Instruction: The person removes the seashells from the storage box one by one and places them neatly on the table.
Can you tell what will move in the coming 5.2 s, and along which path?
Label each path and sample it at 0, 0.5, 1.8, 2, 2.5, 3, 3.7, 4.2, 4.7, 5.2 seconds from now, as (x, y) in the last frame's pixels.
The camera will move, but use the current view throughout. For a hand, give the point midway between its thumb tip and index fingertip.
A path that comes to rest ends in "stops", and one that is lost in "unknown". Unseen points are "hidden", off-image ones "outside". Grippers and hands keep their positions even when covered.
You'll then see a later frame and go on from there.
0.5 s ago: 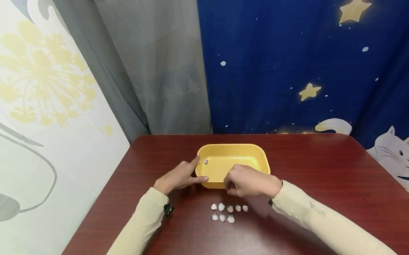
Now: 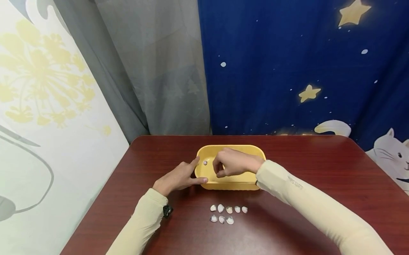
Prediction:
small white seashell: (205, 163) (205, 163) hidden hidden hidden hidden (232, 179) (239, 193) (243, 213) (241, 222)
right hand: (214, 177) (207, 165) (204, 165) (206, 166) (211, 167) (217, 171) (228, 180) (236, 194) (240, 213) (238, 222)

